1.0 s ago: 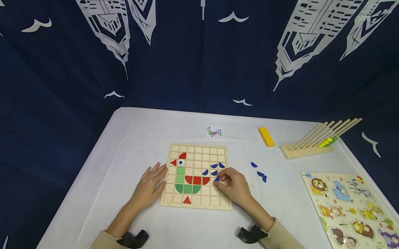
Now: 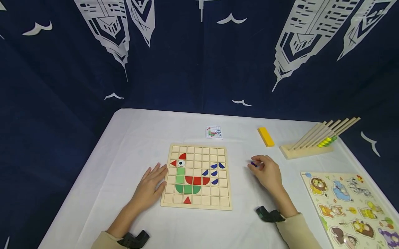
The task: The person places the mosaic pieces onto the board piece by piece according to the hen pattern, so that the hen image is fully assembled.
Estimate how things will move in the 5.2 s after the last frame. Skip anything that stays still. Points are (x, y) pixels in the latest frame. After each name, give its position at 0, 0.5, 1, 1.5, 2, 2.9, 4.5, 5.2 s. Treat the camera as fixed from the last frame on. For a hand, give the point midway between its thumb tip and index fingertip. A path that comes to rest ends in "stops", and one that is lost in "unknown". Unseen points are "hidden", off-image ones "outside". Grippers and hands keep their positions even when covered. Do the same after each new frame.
blue semicircle mosaic piece: (254, 164) (254, 164) (251, 164) (225, 171) (223, 172) stops
blue semicircle mosaic piece: (264, 179) (264, 179) (264, 179) (264, 179) (264, 179) (264, 177) (223, 180) (223, 182)
right hand: (254, 163) (258, 164) (255, 165) (229, 172) (226, 174) (269, 177) (228, 183) (241, 177)

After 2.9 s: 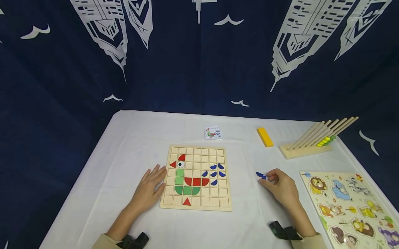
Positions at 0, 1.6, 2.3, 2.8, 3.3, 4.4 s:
blue semicircle mosaic piece: (264, 178) (222, 181) stops
blue semicircle mosaic piece: (259, 174) (259, 174) (259, 174) (259, 174) (259, 172) (224, 192)
right hand: (268, 178) (228, 184) (241, 178) (264, 173) (264, 174) (229, 194)

